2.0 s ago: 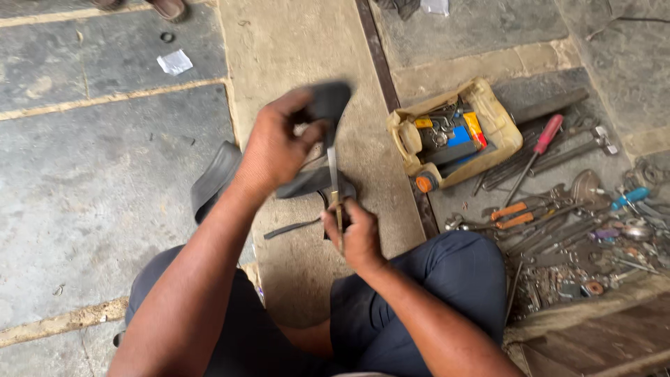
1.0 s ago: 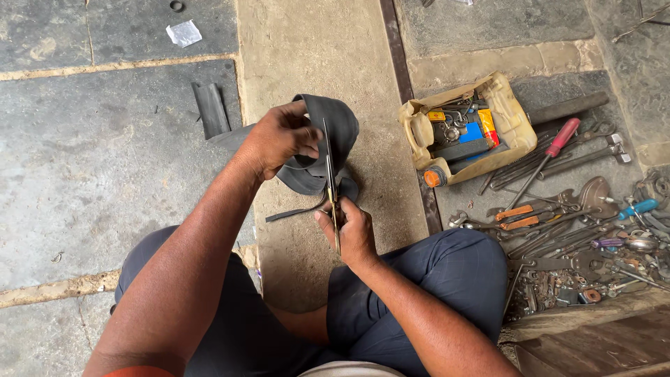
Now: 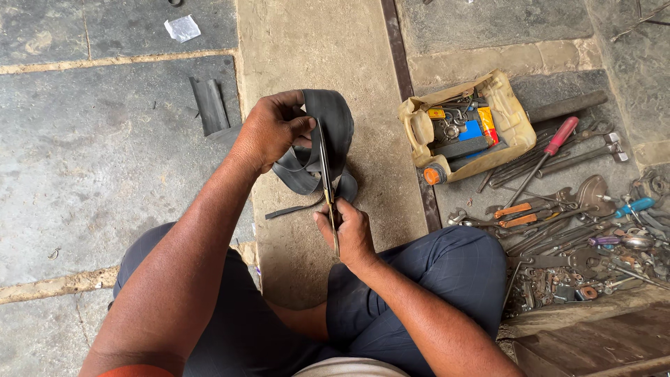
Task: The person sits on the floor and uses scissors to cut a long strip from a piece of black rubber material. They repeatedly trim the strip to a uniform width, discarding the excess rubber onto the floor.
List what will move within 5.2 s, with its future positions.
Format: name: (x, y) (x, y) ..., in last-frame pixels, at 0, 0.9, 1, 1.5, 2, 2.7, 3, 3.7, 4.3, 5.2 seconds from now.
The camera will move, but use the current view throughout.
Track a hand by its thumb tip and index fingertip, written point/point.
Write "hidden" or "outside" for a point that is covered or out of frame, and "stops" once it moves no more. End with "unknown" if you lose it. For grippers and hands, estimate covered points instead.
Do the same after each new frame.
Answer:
long black rubber sheet: (332, 131) (333, 137) (335, 138) (335, 137) (341, 141) (340, 134) (330, 129) (338, 134) (347, 138) (341, 135)
left hand: (313, 121)/(317, 107) (313, 125)/(317, 118) (315, 129)/(319, 118) (315, 134)/(319, 116) (321, 142)/(326, 121) (319, 138)/(318, 110) (319, 135)/(323, 108) (320, 140)/(324, 110) (328, 145)/(330, 112) (324, 140)/(328, 116)

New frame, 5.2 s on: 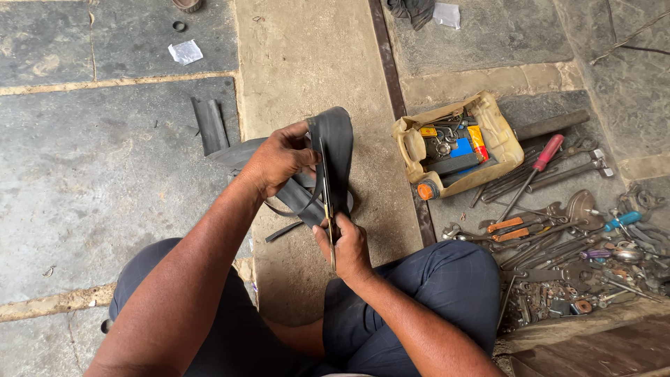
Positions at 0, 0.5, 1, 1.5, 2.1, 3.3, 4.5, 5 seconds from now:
left hand: (320, 158)/(323, 134) (322, 165)/(326, 142) (310, 149)/(316, 130) (317, 160)/(324, 132) (319, 162)/(329, 146) (315, 153)/(320, 133) stops

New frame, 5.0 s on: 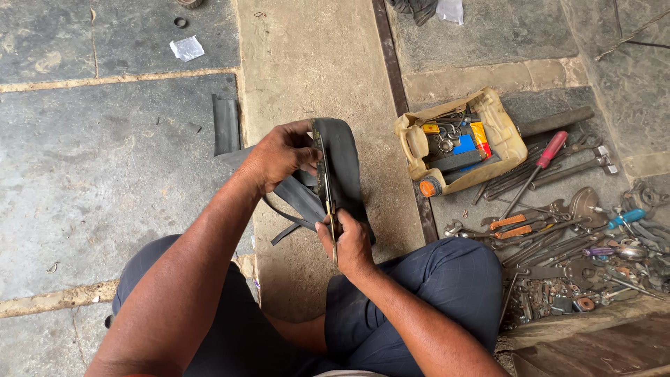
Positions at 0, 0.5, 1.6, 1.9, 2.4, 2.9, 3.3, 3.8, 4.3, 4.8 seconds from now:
left hand: (320, 154)/(325, 134) (318, 153)/(323, 137) (327, 149)/(330, 120) (319, 146)/(322, 120) (323, 156)/(329, 132) (318, 145)/(321, 131) (324, 153)/(331, 136) (320, 154)/(329, 136) (317, 146)/(324, 133) (322, 155)/(329, 136)

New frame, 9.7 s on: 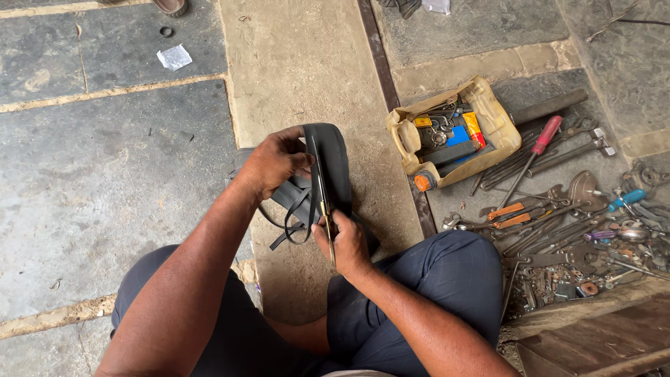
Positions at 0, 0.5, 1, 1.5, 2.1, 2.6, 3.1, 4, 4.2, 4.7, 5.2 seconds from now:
left hand: (313, 159)/(320, 139) (317, 160)/(320, 139) (305, 149)/(309, 134) (307, 156)/(312, 136) (314, 162)/(318, 139) (311, 159)/(314, 140) (305, 153)/(311, 138) (308, 158)/(313, 144) (309, 160)/(311, 148) (311, 159)/(310, 126) (314, 159)/(319, 135)

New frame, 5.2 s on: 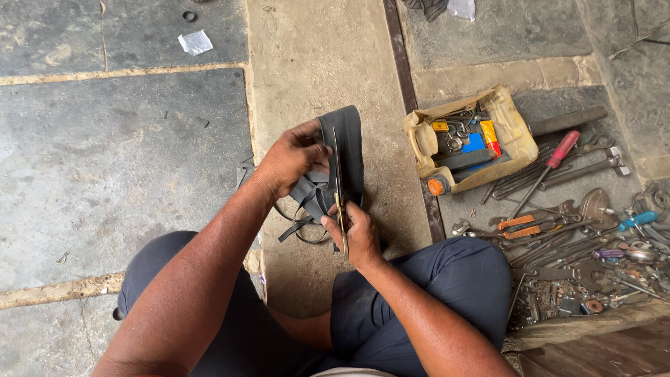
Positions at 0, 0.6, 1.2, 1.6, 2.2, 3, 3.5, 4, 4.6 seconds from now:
left hand: (328, 152)/(334, 128) (322, 144)/(328, 120) (328, 160)/(336, 133) (318, 147)/(325, 127) (324, 155)/(330, 130) (322, 149)/(329, 130) (328, 157)/(332, 133) (318, 144)/(325, 125) (318, 143)/(324, 124)

